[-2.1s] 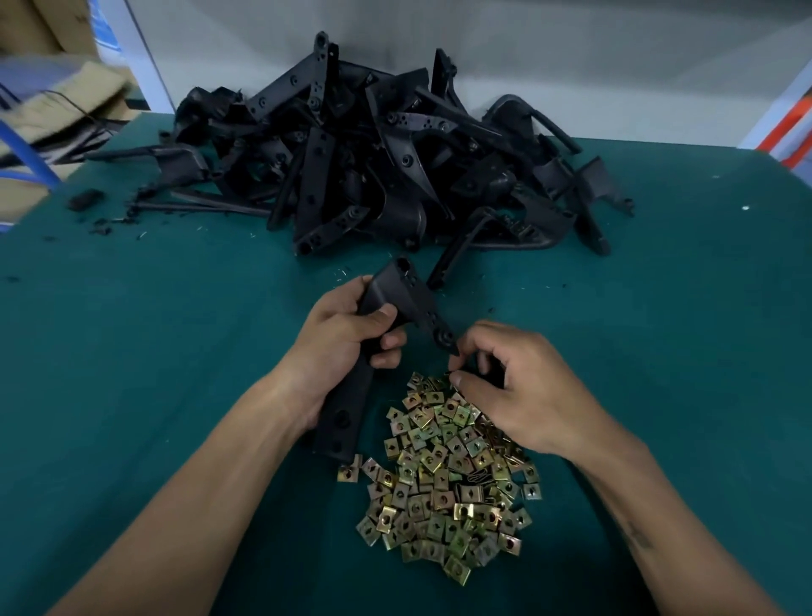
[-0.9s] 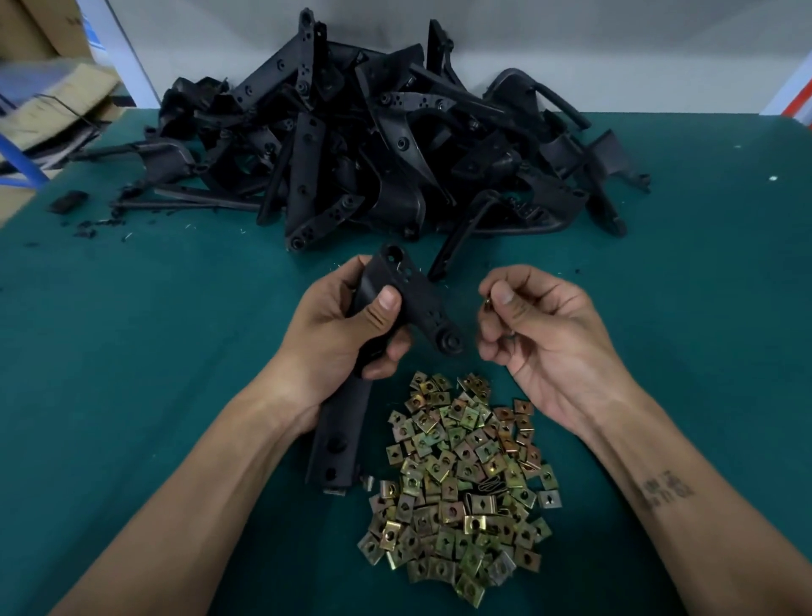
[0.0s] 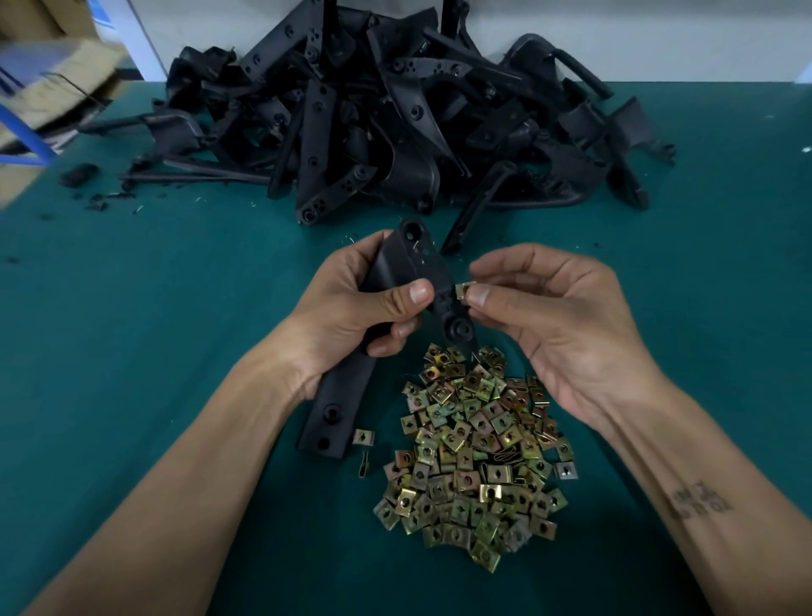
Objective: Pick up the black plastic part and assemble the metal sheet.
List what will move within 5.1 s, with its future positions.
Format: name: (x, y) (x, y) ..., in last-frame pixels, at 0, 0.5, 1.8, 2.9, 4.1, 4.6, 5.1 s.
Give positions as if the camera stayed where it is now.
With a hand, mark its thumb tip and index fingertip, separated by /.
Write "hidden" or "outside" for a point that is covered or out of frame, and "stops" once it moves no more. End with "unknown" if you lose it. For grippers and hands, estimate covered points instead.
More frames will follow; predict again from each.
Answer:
black plastic bracket: (378, 305) (376, 302) (401, 284) (422, 249) (415, 278) (417, 277) (429, 287)
brass metal clip: (464, 292) (464, 285) (455, 229) (442, 296) (431, 312) (424, 302) (433, 315)
brass metal clip: hidden hidden hidden (483, 350) (502, 300) (504, 288) (487, 267)
left hand: (435, 288)/(418, 271) (429, 282)/(413, 267) (407, 235)/(432, 228) (399, 245)/(418, 249) (388, 240)/(369, 278) (391, 221)/(372, 271) (405, 227)/(378, 277)
right hand: (477, 305)/(472, 280) (470, 292)/(476, 284) (488, 267)/(492, 230) (479, 344)/(485, 342) (507, 315)/(498, 284) (505, 302)/(492, 274) (493, 282)/(482, 268)

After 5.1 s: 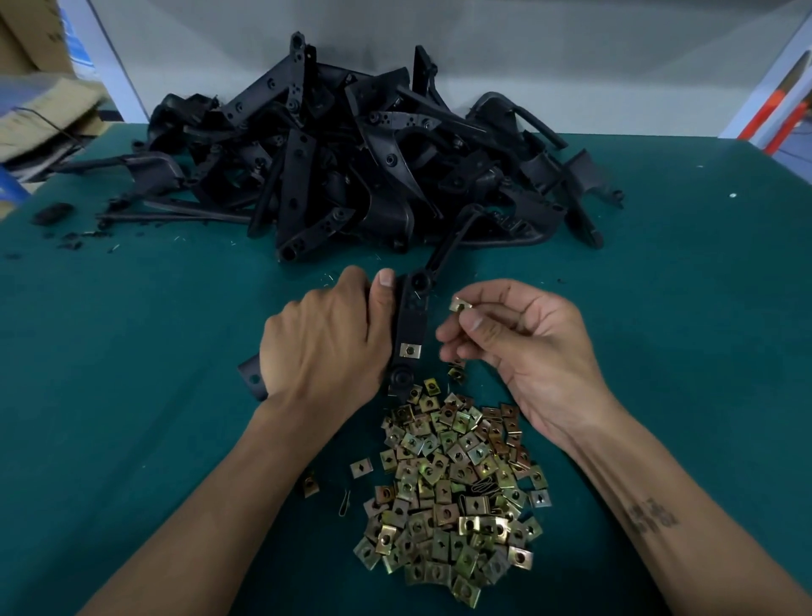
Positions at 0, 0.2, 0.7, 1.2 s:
black plastic bracket: (406, 324) (409, 329) (425, 343) (430, 347)
brass metal clip: (410, 351) (412, 356) (425, 375) (430, 378)
brass metal clip: (459, 305) (443, 312) (454, 330) (445, 330)
left hand: (382, 268)/(357, 314) (386, 269)/(360, 314) (403, 284)/(374, 321) (408, 284)/(380, 320)
right hand: (465, 319)/(455, 306) (449, 326)/(445, 314) (455, 340)/(456, 340) (450, 336)/(453, 339)

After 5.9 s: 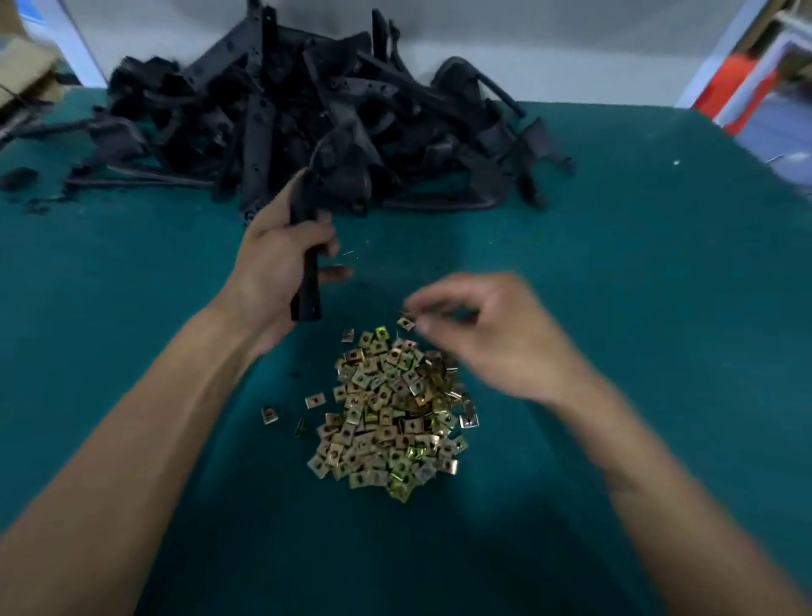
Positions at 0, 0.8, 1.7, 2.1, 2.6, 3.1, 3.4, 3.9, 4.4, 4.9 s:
black plastic bracket: hidden (298, 272) (322, 209) (337, 242) (328, 246) (262, 269) (256, 256) (248, 218) (329, 265) (349, 271)
brass metal clip: (406, 323) (406, 323) (423, 251) (417, 254) (417, 254) (423, 256) (423, 255) (414, 257) (406, 266) (400, 271)

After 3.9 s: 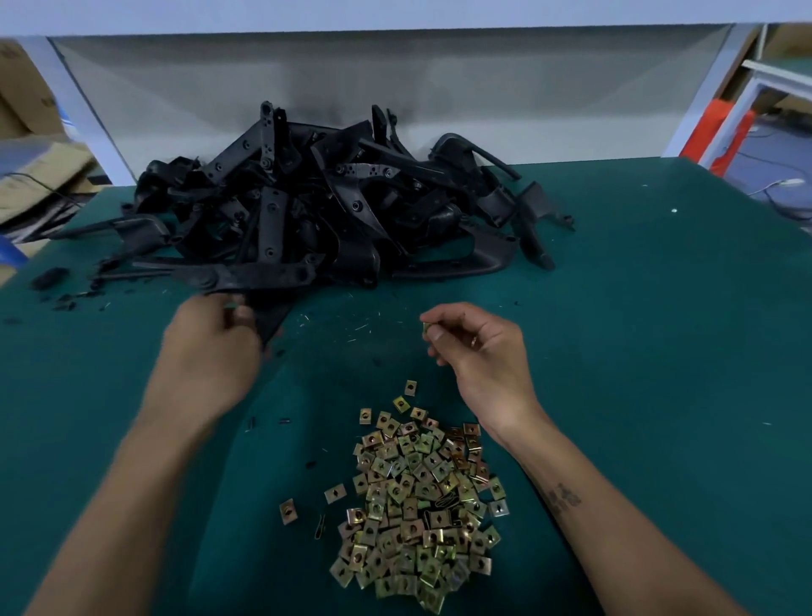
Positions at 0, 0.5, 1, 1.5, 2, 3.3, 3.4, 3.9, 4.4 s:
black plastic bracket: (264, 305) (343, 346) (363, 349) (367, 353) (366, 349) stops
brass metal clip: (426, 326) (419, 336) (413, 343) (412, 349) (408, 346) (408, 342) (409, 342) (408, 344) (403, 349)
left hand: (241, 312)/(258, 334) (366, 342)/(323, 365) (386, 358)/(356, 360) (391, 359)/(352, 367) (390, 358)/(352, 363) (390, 360)/(349, 367) (389, 359)/(350, 368) (388, 362)/(349, 368) (382, 356)/(348, 367)
right hand: (431, 331)/(421, 320) (415, 346)/(413, 324) (407, 353)/(409, 334) (406, 357)/(408, 350) (403, 350)/(407, 344) (403, 348)/(407, 347) (403, 350)/(405, 347) (401, 351)/(403, 345) (407, 344)/(401, 353)

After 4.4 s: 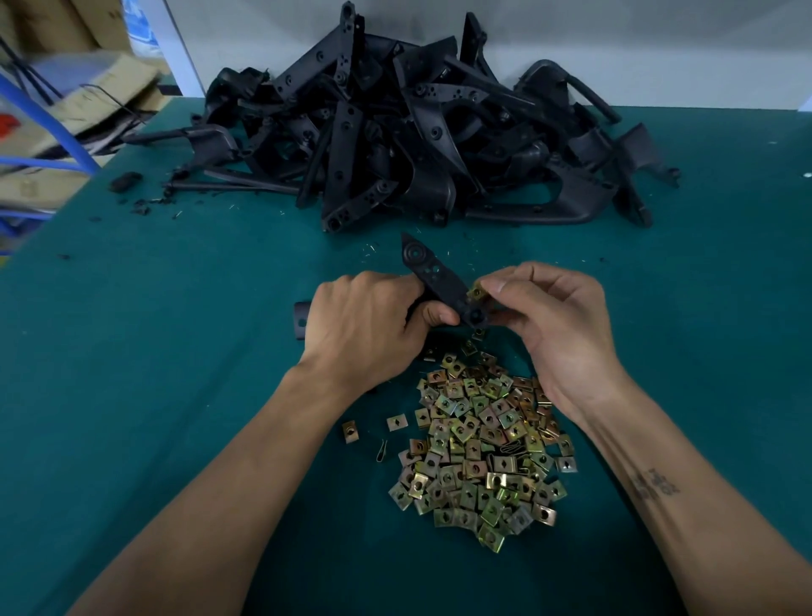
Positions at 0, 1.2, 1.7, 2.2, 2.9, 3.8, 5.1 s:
black plastic bracket: (433, 287) (427, 276) (454, 297) (467, 305) (467, 299) (465, 305) (459, 301)
brass metal clip: (476, 292) (461, 286) (484, 320) (491, 334) (492, 329) (493, 337) (488, 330)
brass metal clip: hidden (479, 330) (491, 283) (487, 285) (483, 279) (481, 288) (471, 285)
left hand: (458, 294)/(414, 304) (460, 289)/(407, 302) (471, 305)/(418, 318) (470, 306)/(425, 334) (475, 303)/(432, 319) (476, 308)/(430, 323) (468, 299)/(424, 315)
right hand: (489, 285)/(483, 292) (469, 338)/(471, 328) (492, 291)/(492, 275) (495, 289)/(498, 271) (483, 279)/(495, 276) (480, 283)/(492, 279) (492, 276)/(484, 301)

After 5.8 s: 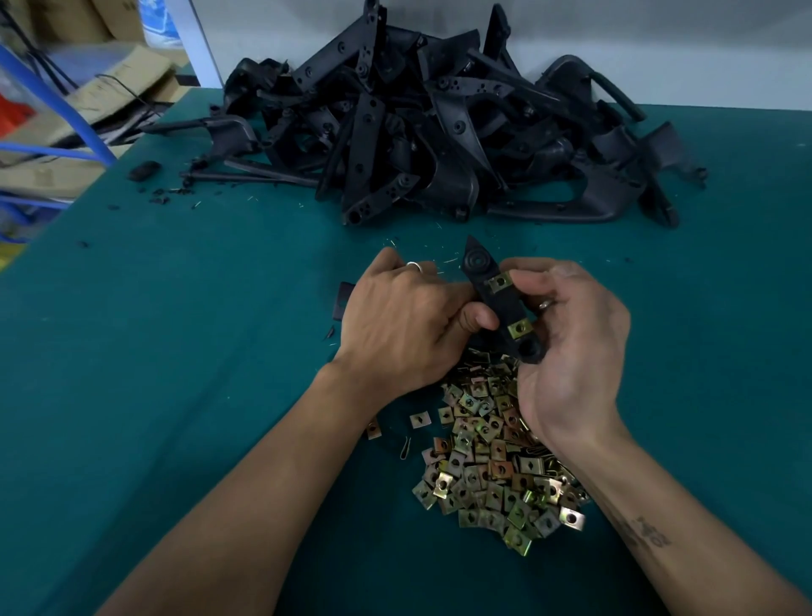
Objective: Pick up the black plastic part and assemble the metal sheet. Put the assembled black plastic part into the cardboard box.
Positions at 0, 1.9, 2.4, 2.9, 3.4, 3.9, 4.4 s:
black plastic bracket: (606, 192) (606, 192) (606, 192) (606, 192) (603, 188) (490, 247) (362, 235)

